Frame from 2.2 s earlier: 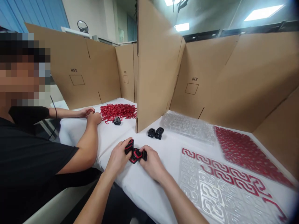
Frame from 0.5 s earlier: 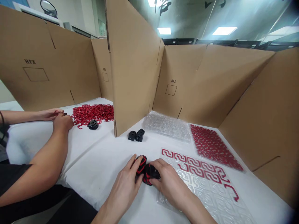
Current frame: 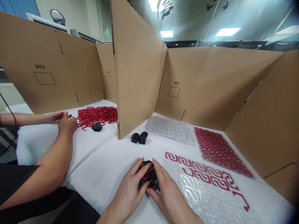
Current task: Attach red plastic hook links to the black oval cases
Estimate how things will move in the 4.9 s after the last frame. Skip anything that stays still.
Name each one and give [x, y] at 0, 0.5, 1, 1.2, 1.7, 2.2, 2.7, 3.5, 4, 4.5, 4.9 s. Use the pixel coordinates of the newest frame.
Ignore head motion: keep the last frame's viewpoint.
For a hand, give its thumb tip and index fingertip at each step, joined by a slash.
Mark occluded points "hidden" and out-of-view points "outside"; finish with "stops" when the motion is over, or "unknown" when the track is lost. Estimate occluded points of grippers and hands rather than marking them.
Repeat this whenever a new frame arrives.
bunch of black oval cases with red trim: [149, 175] [149, 178] [151, 177] [150, 177] [147, 179] [150, 176] [152, 176] [151, 175] [153, 176] [150, 180] [152, 181]
stack of plain black oval cases: [143, 138] [143, 138] [143, 138] [144, 142] [107, 143] stops
stack of plain black oval cases: [135, 138] [135, 138] [135, 138] [135, 138] [135, 138] [131, 142] [126, 146] [115, 147] stops
left hand: [143, 181]/[150, 164] [141, 180]/[147, 162] [144, 180]/[147, 164] [145, 183]/[147, 164] [144, 183]/[149, 162] [144, 183]/[149, 164] [143, 183]/[148, 166] [144, 178]/[148, 163] [148, 171]/[149, 158] [149, 170]/[149, 157] [154, 170]/[152, 160]
right hand: [153, 189]/[152, 160] [153, 169]/[154, 150] [141, 143]/[140, 131] [143, 147]/[141, 136] [105, 149]/[105, 136] [120, 142]/[121, 136] [123, 149]/[124, 143] [153, 154]/[152, 150] [158, 203]/[155, 189] [156, 205]/[151, 187] [170, 200]/[167, 187]

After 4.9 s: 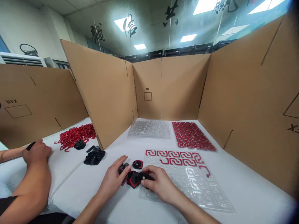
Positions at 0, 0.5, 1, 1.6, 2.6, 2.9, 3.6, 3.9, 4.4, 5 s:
bunch of black oval cases with red trim: [129, 175] [124, 170] stops
black oval case: [145, 177] [158, 155] [163, 153] [166, 153] [163, 153] [162, 154] [162, 161] [162, 160] [164, 153] [160, 152]
left hand: [129, 166]/[130, 158] [158, 155]/[159, 154] [162, 144]/[162, 145] [166, 151]/[167, 156] [167, 153]/[167, 154] [169, 161]/[168, 152] [167, 162]/[168, 158] [166, 160]/[167, 157] [169, 154]/[173, 153] [163, 154]/[167, 152]
right hand: [141, 184]/[139, 176] [157, 152]/[156, 155] [163, 151]/[169, 154] [169, 151]/[168, 156] [167, 153]/[166, 159] [168, 153]/[168, 156] [167, 154]/[170, 160] [167, 153]/[170, 160] [172, 149]/[171, 151] [166, 161]/[165, 161]

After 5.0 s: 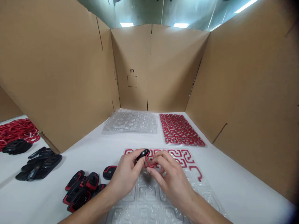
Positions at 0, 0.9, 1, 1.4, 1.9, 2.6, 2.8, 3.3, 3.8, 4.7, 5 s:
black oval case: [143, 155] [144, 159] [142, 155] [146, 154] [143, 153] [146, 154] [148, 157] [149, 156] [147, 153] [149, 155] [149, 155]
red plastic hook link: [149, 162] [149, 164] [149, 160] [151, 160] [151, 155] [153, 154] [154, 154] [156, 154] [154, 154] stops
left hand: [147, 157]/[153, 153] [145, 160]/[149, 163] [148, 158]/[152, 160] [152, 158]/[155, 151] [149, 154]/[154, 154] [147, 152]/[154, 153] [147, 153]/[153, 153] [149, 157]/[151, 146] stops
right hand: [151, 167]/[149, 167] [150, 168]/[149, 180] [153, 163]/[150, 172] [154, 166]/[148, 168] [157, 160]/[152, 159] [158, 159]/[154, 154] [159, 158]/[154, 157] [157, 153]/[155, 162] [158, 154]/[158, 162] [151, 161]/[154, 170] [150, 162]/[152, 167]

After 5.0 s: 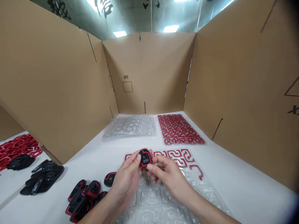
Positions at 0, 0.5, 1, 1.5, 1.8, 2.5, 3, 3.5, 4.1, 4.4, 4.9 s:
black oval case: [145, 157] [148, 159] [149, 158] [147, 157] [144, 155] [139, 158] stops
red plastic hook link: [149, 157] [152, 157] [152, 157] [150, 155] [147, 155] [145, 163] [147, 164] [148, 160] [150, 159] stops
left hand: [143, 154]/[147, 150] [147, 158]/[151, 158] [147, 159]/[151, 158] [148, 160]/[149, 161] [146, 159]/[148, 158] [142, 160]/[145, 159] [143, 163]/[148, 160] [147, 162]/[150, 158] [144, 157]/[146, 157] [143, 156]/[144, 158] [140, 151]/[146, 157]
right hand: [147, 164]/[150, 170] [146, 166]/[147, 171] [147, 166]/[146, 170] [148, 161]/[154, 169] [148, 161]/[153, 168] [147, 168]/[148, 176] [150, 168]/[148, 173] [153, 164]/[149, 169] [156, 152]/[152, 157] [154, 155]/[150, 159] [155, 154]/[151, 157]

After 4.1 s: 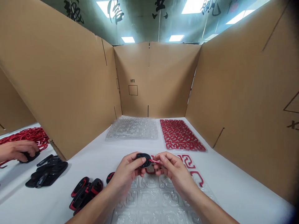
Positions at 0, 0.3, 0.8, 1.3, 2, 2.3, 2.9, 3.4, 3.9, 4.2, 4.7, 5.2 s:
left hand: [148, 158]/[150, 159] [148, 158]/[148, 160] [144, 152]/[150, 159] [146, 153]/[151, 158] [151, 161]/[153, 161] [148, 158]/[149, 159] stops
right hand: [160, 155]/[155, 160] [158, 158]/[153, 161] [159, 157]/[155, 159] [159, 158]/[161, 164] [156, 161]/[158, 162] [158, 159]/[158, 158] [156, 162]/[153, 164] [158, 163]/[155, 163] [155, 163]/[153, 162] [156, 161]/[153, 163] [156, 163]/[150, 160] [157, 163]/[150, 159]

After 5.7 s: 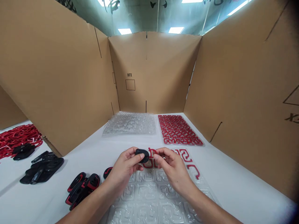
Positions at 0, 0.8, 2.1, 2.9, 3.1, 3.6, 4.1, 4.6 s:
black oval case: [142, 156] [127, 152] [132, 165] [126, 155] [126, 156] [133, 152] [141, 156] [135, 150]
red plastic hook link: [153, 152] [176, 140] [149, 155] [143, 160] [147, 162] hidden hidden hidden
left hand: [147, 154]/[145, 154] [132, 142]/[131, 143] [142, 152]/[141, 156] [132, 143]/[134, 146] [133, 144]/[134, 146] [135, 153]/[138, 144] [141, 152]/[137, 152] [132, 157]/[137, 147]
right hand: [154, 154]/[152, 156] [174, 136]/[174, 141] [154, 160]/[150, 155] [150, 161]/[144, 161] [154, 158]/[146, 157] [148, 169]/[139, 169] [145, 164]/[143, 152] [147, 157]/[145, 147]

